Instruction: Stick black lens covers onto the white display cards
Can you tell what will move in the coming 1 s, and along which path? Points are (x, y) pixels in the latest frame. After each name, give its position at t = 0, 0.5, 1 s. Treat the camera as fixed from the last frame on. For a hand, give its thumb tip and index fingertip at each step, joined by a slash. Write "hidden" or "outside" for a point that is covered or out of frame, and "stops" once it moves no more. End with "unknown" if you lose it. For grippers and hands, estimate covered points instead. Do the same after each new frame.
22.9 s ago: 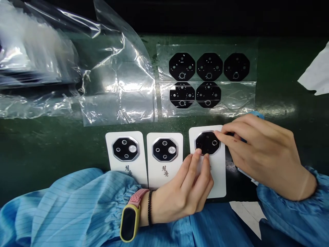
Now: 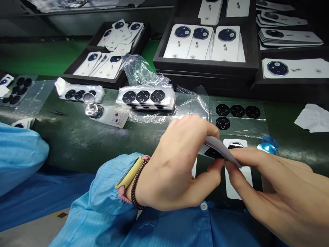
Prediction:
left hand: (215, 154)/(220, 150) (219, 156)/(224, 157) (221, 149)/(223, 144)
right hand: (231, 158)/(217, 165) (229, 155)/(225, 164) (229, 153)/(228, 165)

